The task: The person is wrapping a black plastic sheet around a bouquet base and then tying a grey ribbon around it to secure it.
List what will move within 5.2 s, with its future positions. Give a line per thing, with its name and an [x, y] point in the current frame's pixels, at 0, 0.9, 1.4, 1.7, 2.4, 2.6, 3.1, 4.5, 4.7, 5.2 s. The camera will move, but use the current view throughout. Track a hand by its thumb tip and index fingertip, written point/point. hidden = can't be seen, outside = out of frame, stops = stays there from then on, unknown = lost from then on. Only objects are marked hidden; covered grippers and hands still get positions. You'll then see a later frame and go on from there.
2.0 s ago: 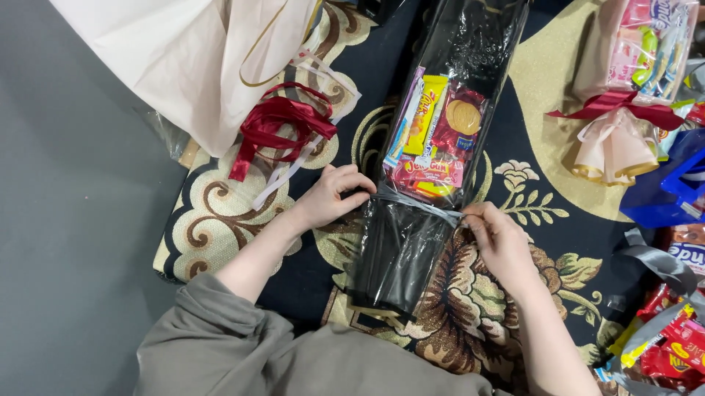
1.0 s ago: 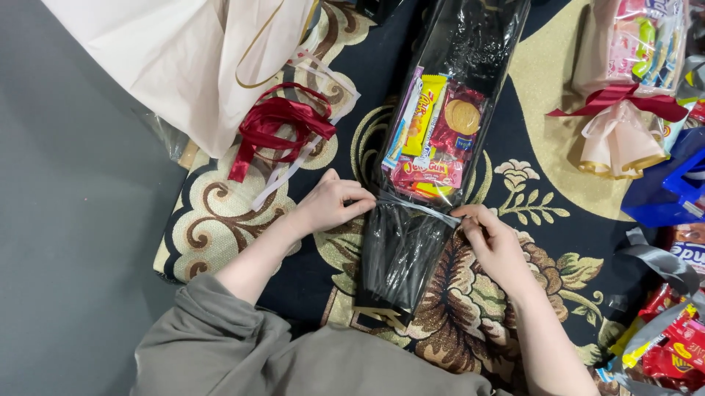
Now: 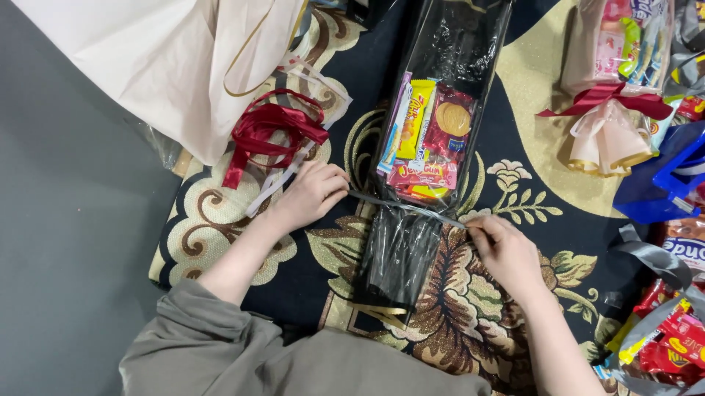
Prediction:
grey satin ribbon: [407, 207] [405, 206] [403, 206] [398, 203] [400, 203] [396, 200] [397, 201] [419, 217] [401, 210] [399, 207]
left hand: [347, 192]/[343, 192] [370, 200]/[374, 187] [368, 199]/[371, 186] [368, 195]/[372, 183] [368, 195]/[373, 184] [367, 193]/[369, 183] [349, 181]/[343, 182] [393, 248]/[415, 245] [402, 301]/[431, 302] [433, 285]/[433, 284]
right hand: [478, 233]/[470, 227] [450, 238]/[428, 216] [442, 229]/[427, 220] [442, 226]/[422, 212] [436, 235]/[414, 212] [424, 237]/[404, 208] [453, 227]/[445, 220] [473, 241]/[474, 238] [471, 238]/[473, 234] [441, 224]/[442, 196]

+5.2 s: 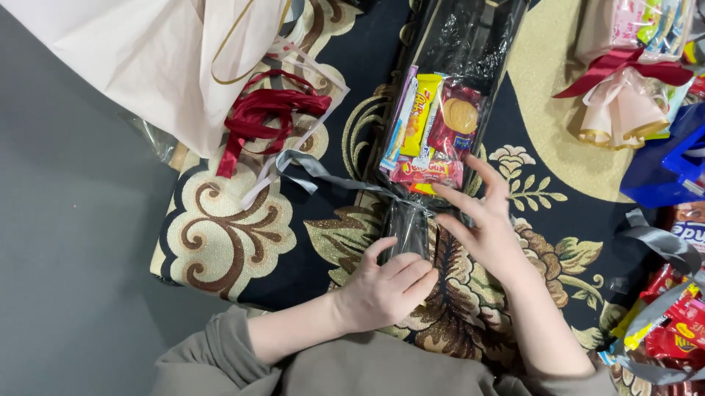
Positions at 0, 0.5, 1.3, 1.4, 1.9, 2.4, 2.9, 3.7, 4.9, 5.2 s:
grey satin ribbon: [397, 199] [403, 206] [415, 209] [414, 210] [415, 209] [417, 210] [424, 211] [433, 205] [434, 213] [445, 214]
left hand: [432, 278]/[431, 277] [387, 258]/[403, 250] [374, 196]/[371, 199] [371, 195]/[367, 199] [362, 192]/[360, 197] [348, 193]/[345, 196] [411, 195]/[423, 194] [433, 196]/[438, 202] [431, 213]/[438, 216] [432, 215]/[437, 218]
right hand: [440, 216]/[441, 187] [451, 215]/[460, 204] [449, 221]/[447, 221] [453, 222]/[449, 223] [461, 226]/[460, 227] [486, 237]/[487, 240] [467, 207]/[458, 205] [446, 207]/[440, 198] [430, 212]/[428, 204] [435, 211]/[438, 210]

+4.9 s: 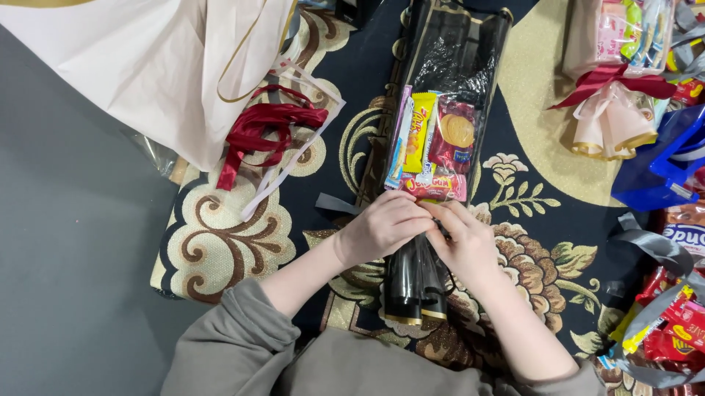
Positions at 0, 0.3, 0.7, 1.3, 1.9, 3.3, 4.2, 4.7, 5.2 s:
grey satin ribbon: [431, 220] [442, 221] [441, 225] [437, 226] [432, 238] [431, 232] [431, 228] [467, 228] [458, 230]
left hand: [427, 220]/[434, 223] [429, 223]/[434, 225] [422, 226]/[423, 235] [381, 221]/[382, 213] [429, 334]/[432, 308] [400, 226]/[404, 226] [377, 214]/[379, 219] [477, 223]/[474, 218] [476, 206]/[475, 208]
right hand: [427, 219]/[424, 211] [432, 218]/[435, 217] [460, 219]/[460, 222] [481, 233]/[480, 232] [465, 298]/[448, 289] [472, 238]/[480, 227] [477, 243]/[481, 234] [487, 224]/[506, 208] [479, 227]/[484, 214]

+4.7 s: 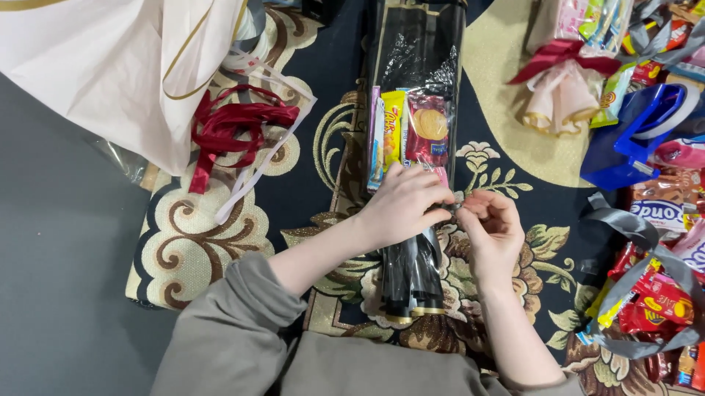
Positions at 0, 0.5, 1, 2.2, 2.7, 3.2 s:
grey satin ribbon: [441, 216] [432, 217] [430, 218] [430, 220] [432, 221] [418, 221]
left hand: [449, 209]/[446, 204] [447, 192]/[447, 195] [449, 190]/[456, 189] [441, 194]/[447, 190] [439, 193]/[446, 192] [397, 204]/[397, 207]
right hand: [460, 210]/[478, 194] [452, 214]/[456, 200] [454, 209]/[456, 205] [458, 207]/[456, 205] [454, 209]/[442, 208] [455, 216]/[454, 206]

